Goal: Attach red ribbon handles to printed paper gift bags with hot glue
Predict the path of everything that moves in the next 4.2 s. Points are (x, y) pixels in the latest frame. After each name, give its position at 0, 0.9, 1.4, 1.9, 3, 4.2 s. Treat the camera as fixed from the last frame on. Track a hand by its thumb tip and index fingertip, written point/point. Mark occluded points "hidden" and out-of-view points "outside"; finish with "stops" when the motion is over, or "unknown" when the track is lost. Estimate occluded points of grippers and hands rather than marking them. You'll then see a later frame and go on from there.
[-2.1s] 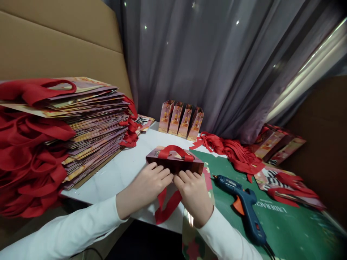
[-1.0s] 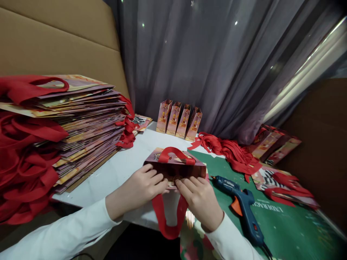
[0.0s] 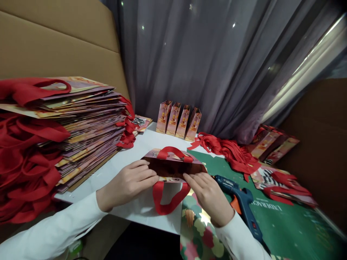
butterfly-print gift bag with red handles: (174, 163) (174, 160) (174, 160) (174, 161) (174, 156) (172, 157)
left hand: (153, 179)/(160, 181) (169, 179)/(171, 177) (162, 181)/(165, 183) (158, 178)/(163, 177) (155, 172)/(162, 172) (168, 150)/(168, 143)
right hand: (192, 182)/(183, 175) (182, 183)/(174, 177) (174, 183)/(172, 184) (179, 181)/(177, 175) (189, 176)/(181, 172) (171, 246)/(170, 249)

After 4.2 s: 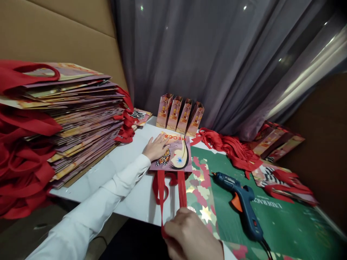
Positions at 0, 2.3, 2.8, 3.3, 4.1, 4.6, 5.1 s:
butterfly-print gift bag with red handles: (172, 153) (174, 156) (175, 157) (174, 158) (173, 156) (172, 155) (172, 141)
left hand: (169, 146)/(169, 138) (169, 148)/(165, 141) (169, 149)/(166, 142) (169, 149)/(165, 142) (167, 148)/(164, 140) (165, 148)/(154, 140) unknown

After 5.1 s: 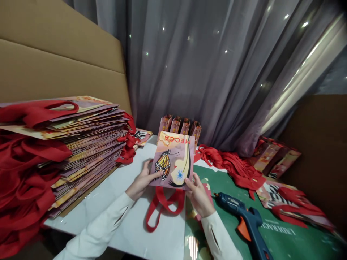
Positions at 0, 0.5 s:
right hand: (186, 178)/(187, 172) (181, 182)/(180, 177)

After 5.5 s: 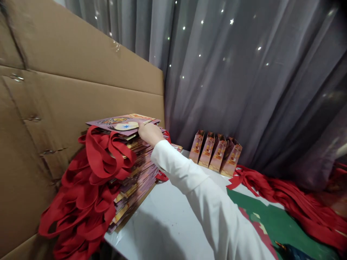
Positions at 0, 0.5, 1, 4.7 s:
butterfly-print gift bag with red handles: (124, 123) (132, 121) stops
zebra-print gift bag: (196, 147) (196, 147) (188, 162) (204, 174)
right hand: (138, 123)/(137, 129) (196, 141)/(199, 132) (198, 171)/(197, 169) (207, 202)/(208, 203)

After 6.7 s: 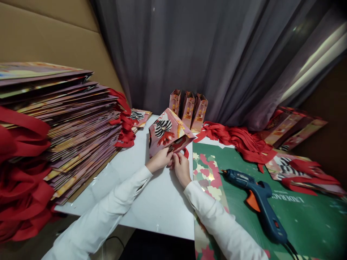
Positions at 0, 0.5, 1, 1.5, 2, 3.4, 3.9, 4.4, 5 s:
red ribbon handle: (182, 155) (179, 153) (184, 174) (185, 181) (182, 174) (186, 173) (185, 175) stops
left hand: (172, 151)/(174, 149) (170, 148)/(170, 142) (176, 153)/(178, 143) (173, 150)/(176, 141) (172, 148)/(174, 139) (175, 160)/(177, 155) (176, 158)/(173, 154) (177, 159)/(173, 155) (179, 159)/(173, 157)
right hand: (174, 152)/(171, 158) (172, 156)/(171, 163) (182, 173)/(184, 163) (173, 162)/(178, 166) (183, 186)/(186, 192) (180, 157)/(182, 164) (178, 160)/(178, 165) (179, 161)/(182, 165) (180, 157)/(179, 161)

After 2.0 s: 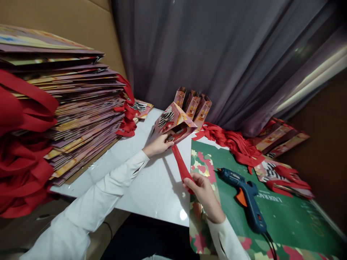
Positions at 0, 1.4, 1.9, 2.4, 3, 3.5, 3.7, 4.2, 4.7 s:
zebra-print gift bag: (173, 125) (170, 134) (168, 132) (169, 132) (169, 133) (169, 133) (169, 133) (171, 133) (174, 135)
left hand: (174, 142)/(177, 134) (175, 154)/(177, 150) (176, 153)/(173, 149) (178, 153)/(173, 150) (179, 153)/(173, 152) (179, 153)/(173, 152) (179, 153)/(175, 150) (179, 153)/(177, 150) (179, 156)/(181, 150)
right hand: (185, 178)/(186, 184) (181, 152)/(182, 159) (179, 155)/(178, 160) (180, 155)/(182, 160) (180, 152)/(178, 155) (180, 152)/(177, 154) (180, 152)/(178, 153) (182, 152)/(182, 155) (184, 152)/(184, 159)

